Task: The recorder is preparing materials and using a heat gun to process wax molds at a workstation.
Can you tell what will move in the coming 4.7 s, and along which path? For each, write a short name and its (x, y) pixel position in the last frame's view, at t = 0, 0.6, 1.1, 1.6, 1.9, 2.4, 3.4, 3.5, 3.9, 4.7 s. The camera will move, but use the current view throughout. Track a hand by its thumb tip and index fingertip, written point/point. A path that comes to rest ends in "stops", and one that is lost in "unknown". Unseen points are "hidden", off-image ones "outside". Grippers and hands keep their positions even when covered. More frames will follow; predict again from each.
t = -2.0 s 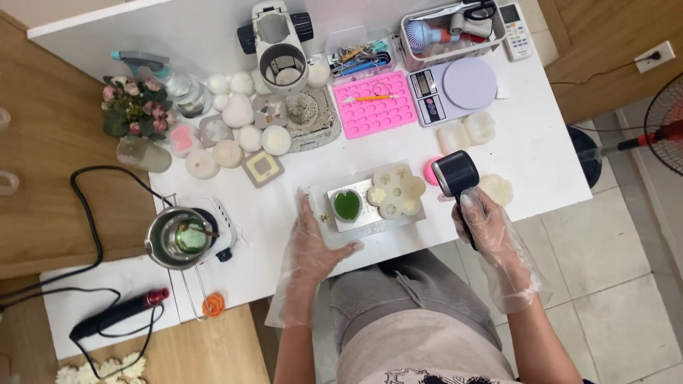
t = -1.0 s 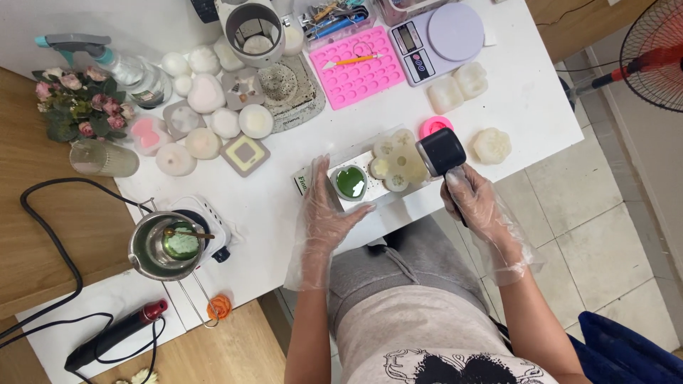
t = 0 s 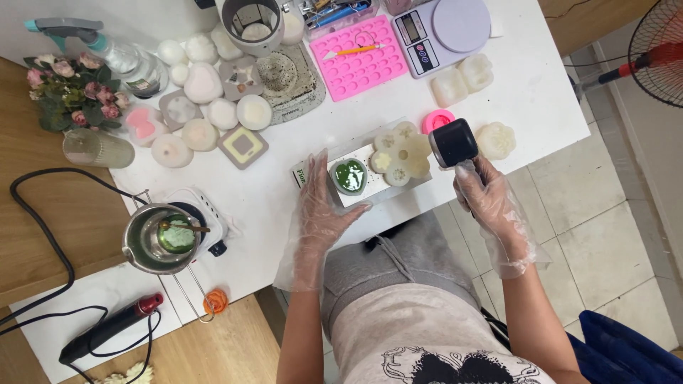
dark handheld blower fan: (454, 148) (446, 144) stops
right hand: (459, 167)/(449, 163) (450, 166)/(444, 162) stops

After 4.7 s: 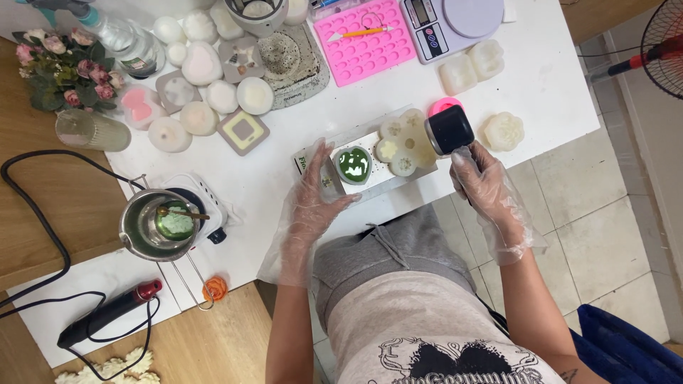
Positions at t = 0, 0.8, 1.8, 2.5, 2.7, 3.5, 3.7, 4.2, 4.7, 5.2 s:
dark handheld blower fan: (450, 135) (449, 134) (448, 133) (442, 135) (440, 134) (442, 134) (444, 136) (438, 140) (438, 141) (439, 147)
right hand: (453, 154)/(448, 155) (453, 153)/(446, 152) (454, 153)/(446, 147) (446, 155)/(439, 145) (445, 155)/(438, 145) (446, 154)/(439, 150) (449, 156)/(441, 153) (444, 161)/(439, 155) (442, 161)/(438, 160) (444, 167)/(438, 163)

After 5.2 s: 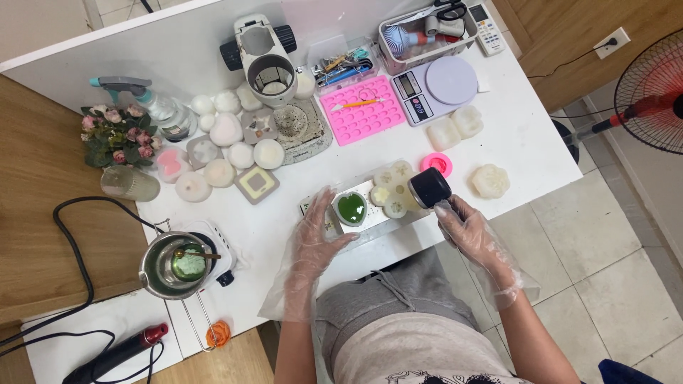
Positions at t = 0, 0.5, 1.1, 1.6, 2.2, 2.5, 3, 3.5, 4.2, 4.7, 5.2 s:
dark handheld blower fan: (430, 192) (433, 196) (444, 193) (438, 192) (430, 188) (429, 185) (424, 177) (430, 169) (453, 161) (427, 149) (432, 152)
left hand: (360, 240)/(332, 189) (361, 239)/(327, 186) (357, 237)/(324, 186) (357, 238)/(325, 185) (356, 237)/(325, 185) (358, 237)/(327, 186) (360, 242)/(324, 191) (369, 246)/(325, 198) (387, 253)/(315, 219) (388, 272)/(315, 279) (345, 282)/(300, 271)
right hand: (436, 209)/(433, 207) (439, 211)/(435, 214) (450, 209)/(444, 213) (444, 207)/(439, 210) (436, 203)/(430, 206) (434, 201)/(428, 198) (432, 192)/(425, 191) (436, 185)/(430, 185) (462, 175)/(456, 183) (441, 160)/(434, 167) (442, 168)/(432, 177)

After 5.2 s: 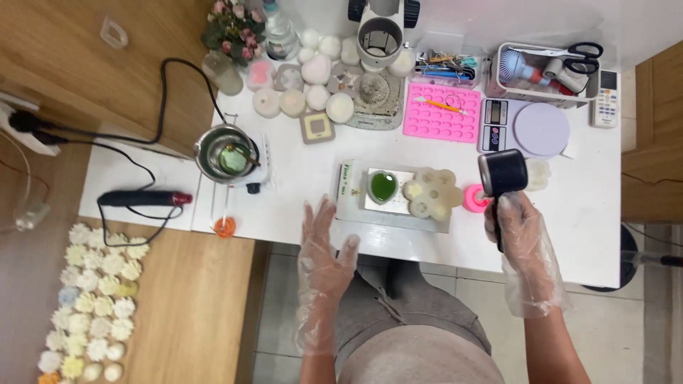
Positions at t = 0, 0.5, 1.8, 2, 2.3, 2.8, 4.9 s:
dark handheld blower fan: (503, 178) (503, 213) (553, 208) (578, 207) (521, 207) (561, 207) (521, 265)
left hand: (359, 235)/(330, 203) (349, 225)/(347, 197) (417, 200)/(460, 208) (396, 178)/(442, 179) (400, 171)/(442, 169) (387, 156)/(441, 157) unknown
right hand: (502, 196)/(488, 202) (497, 229)/(475, 230) (484, 204)/(495, 208) (508, 203)/(517, 205) (465, 212)/(478, 210) (498, 202)/(509, 206) (496, 288)/(508, 278)

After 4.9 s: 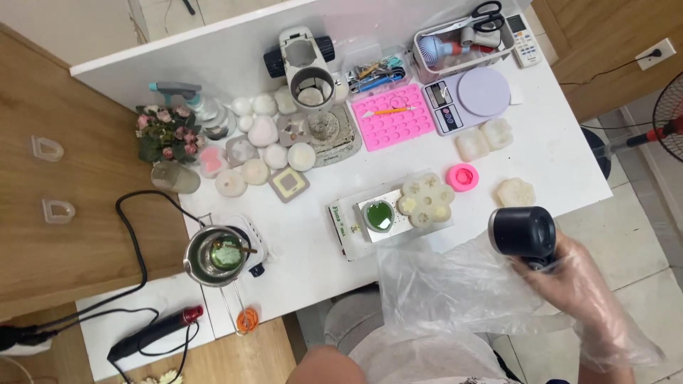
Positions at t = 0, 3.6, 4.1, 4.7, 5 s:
dark handheld blower fan: (523, 234) (540, 269) (535, 264) (541, 261) (553, 249)
clear plastic glove: (459, 288) (493, 341) (490, 340) (488, 339) (486, 326)
right hand: (515, 266)/(519, 251) (526, 299)/(527, 276) (522, 295)/(526, 278) (526, 295)/(534, 276) (534, 283)/(540, 262)

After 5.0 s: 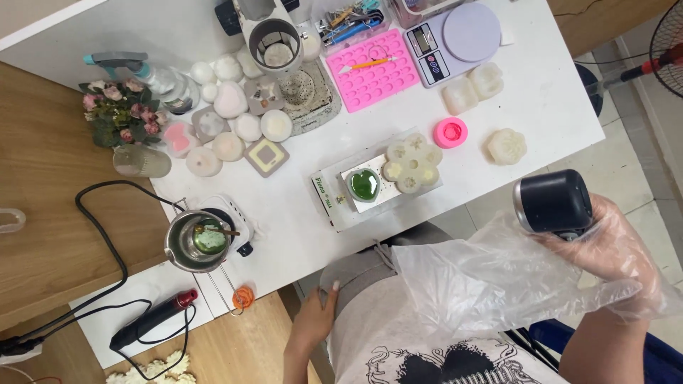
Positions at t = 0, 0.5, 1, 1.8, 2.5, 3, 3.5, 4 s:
dark handheld blower fan: (553, 204) (529, 177) (554, 96) (483, 105) (231, 131) (312, 247) (336, 287) (381, 238)
clear plastic glove: (480, 283) (459, 257) (441, 219) (356, 239) (197, 277) (158, 216) hidden hidden
left hand: (334, 283)/(319, 282) (349, 278)/(360, 280) (348, 262)/(354, 259) (270, 332)/(278, 290) outside/(197, 326) (211, 282)/(177, 234) (185, 202)/(203, 139) (171, 192)/(199, 131)
right hand: (531, 239)/(538, 218) (508, 212)/(513, 190) (478, 142)/(519, 110) (393, 149)/(418, 128) (214, 196)/(180, 127) (293, 280)/(279, 265) (338, 297)/(314, 269) (363, 289)/(353, 263)

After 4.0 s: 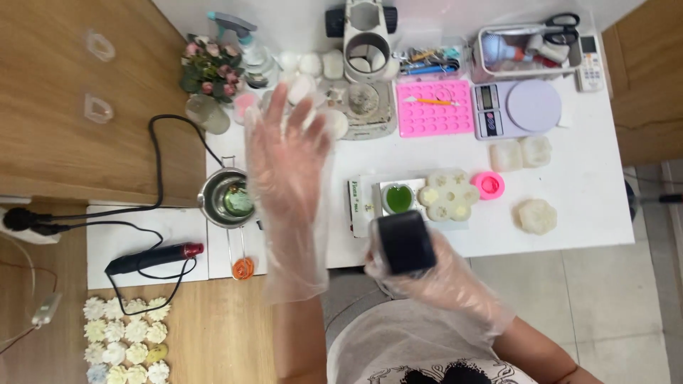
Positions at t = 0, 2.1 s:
dark handheld blower fan: (403, 243) (526, 223)
right hand: (372, 282)/(370, 258) (508, 234)/(509, 241)

